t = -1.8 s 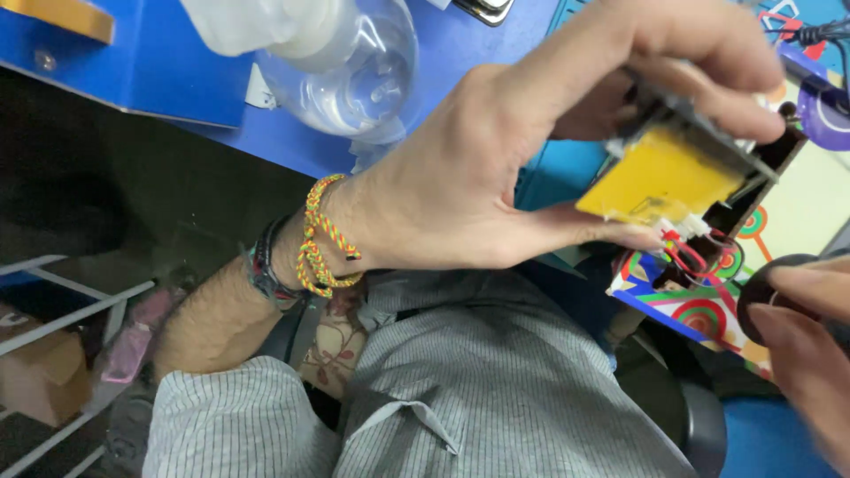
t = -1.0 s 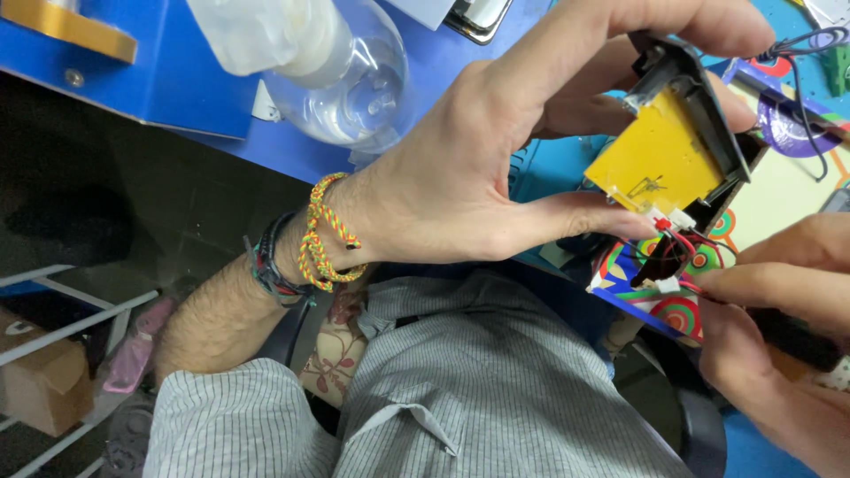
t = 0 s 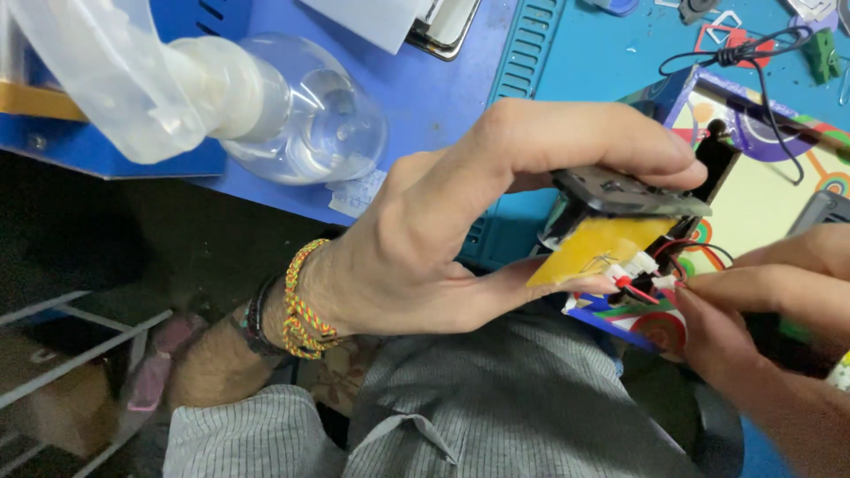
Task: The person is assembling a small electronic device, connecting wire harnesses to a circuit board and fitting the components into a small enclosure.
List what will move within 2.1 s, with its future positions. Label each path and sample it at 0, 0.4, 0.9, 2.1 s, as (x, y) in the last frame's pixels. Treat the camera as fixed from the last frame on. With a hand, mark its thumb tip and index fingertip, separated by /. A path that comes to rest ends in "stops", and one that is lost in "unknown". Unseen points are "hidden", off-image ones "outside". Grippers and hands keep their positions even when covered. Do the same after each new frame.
yellow circuit board with black faceplate: (611, 232) (602, 241) (590, 225) (597, 215)
red and black wire harness with white plug: (671, 281) (666, 285) (661, 282) (630, 277)
left hand: (610, 282)/(647, 135) (610, 289)/(621, 169) (594, 279)/(589, 167) (604, 293)/(592, 141)
right hand: (674, 340)/(683, 296) (690, 340)/(687, 315) (697, 386)/(671, 322) (704, 348)/(698, 286)

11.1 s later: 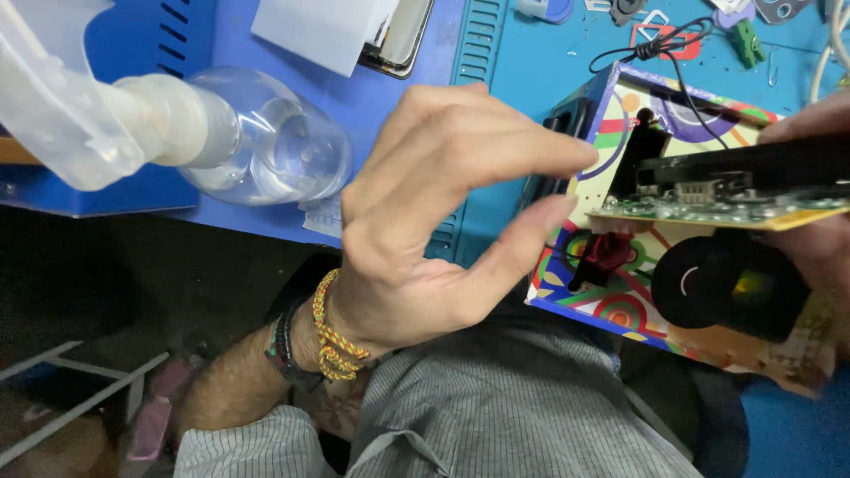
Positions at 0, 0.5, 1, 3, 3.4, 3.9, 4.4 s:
yellow circuit board with black faceplate: hidden (656, 153) (686, 182) (730, 91) (656, 116) (692, 250) (681, 217)
white USB charging cable: (826, 60) (826, 60) (826, 60) outside (818, 157) (810, 184) (788, 169)
left hand: (573, 191)/(578, 162) (686, 209)/(687, 4) (782, 231)/outside (738, 110)/outside (695, 219)/outside (710, 242)/(753, 167) (745, 219)/(748, 134)

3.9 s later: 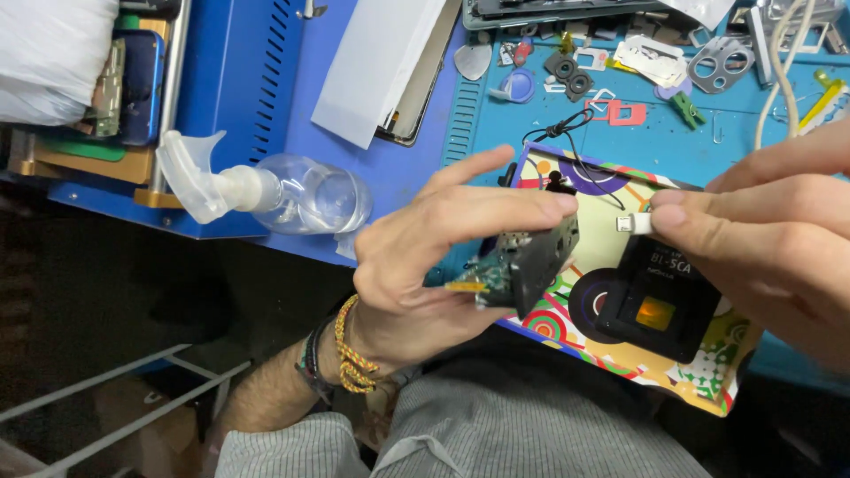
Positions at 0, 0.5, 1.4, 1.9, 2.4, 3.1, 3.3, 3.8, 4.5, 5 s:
yellow circuit board with black faceplate: (521, 263) (523, 243) (535, 230) (541, 228) (542, 229) (544, 226) (543, 227) (550, 215) (566, 204) (558, 202)
white USB charging cable: (641, 223) (599, 214) (594, 214) (592, 213) (586, 212) (587, 212) (586, 211) (589, 212) (601, 198) (605, 200)
left hand: (527, 258)/(545, 211) (575, 245)/(545, 191) (582, 238)/(563, 183) (584, 231)/(573, 181) (543, 225)/(577, 186) (555, 226)/(581, 189) (552, 227)/(583, 191) (594, 224)/(592, 182) (604, 227)/(599, 178) (595, 225)/(590, 161)
right hand: (688, 229)/(663, 205) (648, 238)/(636, 195) (650, 241)/(612, 196) (652, 247)/(614, 198) (639, 246)/(615, 203) (640, 250)/(613, 207) (634, 252)/(614, 208) (643, 256)/(625, 210) (637, 227)/(632, 202) (631, 220)/(618, 191)

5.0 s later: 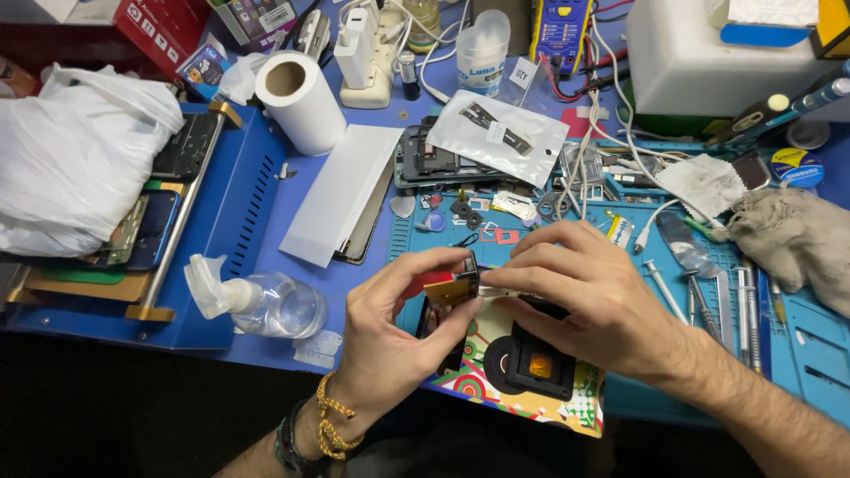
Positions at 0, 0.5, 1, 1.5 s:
left hand: (478, 300)/(465, 260) (407, 309)/(402, 266) (394, 318)/(384, 279) (354, 424)/(362, 412)
right hand: (499, 296)/(486, 278) (493, 298)/(482, 280) (495, 300)/(490, 269) (692, 279)/(708, 253)

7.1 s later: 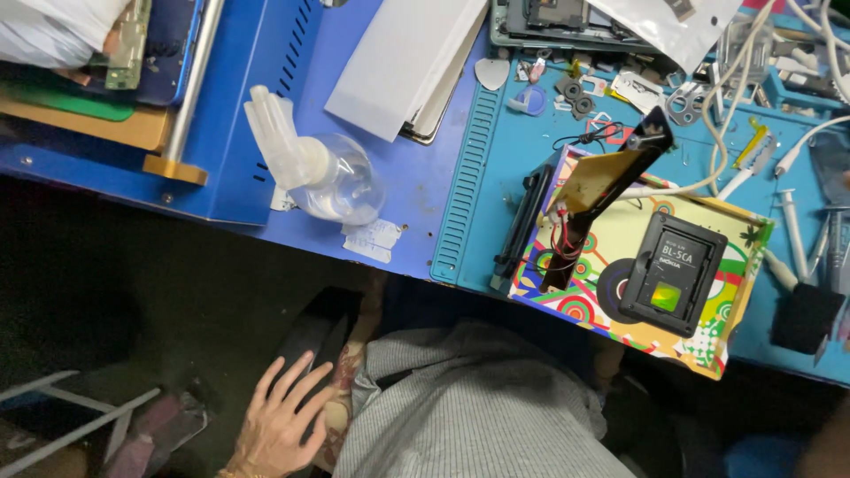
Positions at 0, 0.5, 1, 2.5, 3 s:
yellow circuit board with black faceplate: (608, 177) (608, 177) (599, 186) (611, 190) (629, 208)
white USB charging cable: (651, 191) (614, 185) (601, 199) (726, 142) (769, 219)
left hand: (322, 411)/(338, 388) (656, 288)/(571, 121) (649, 221)/(634, 142) (642, 217)/(631, 155) (537, 247)/(537, 169)

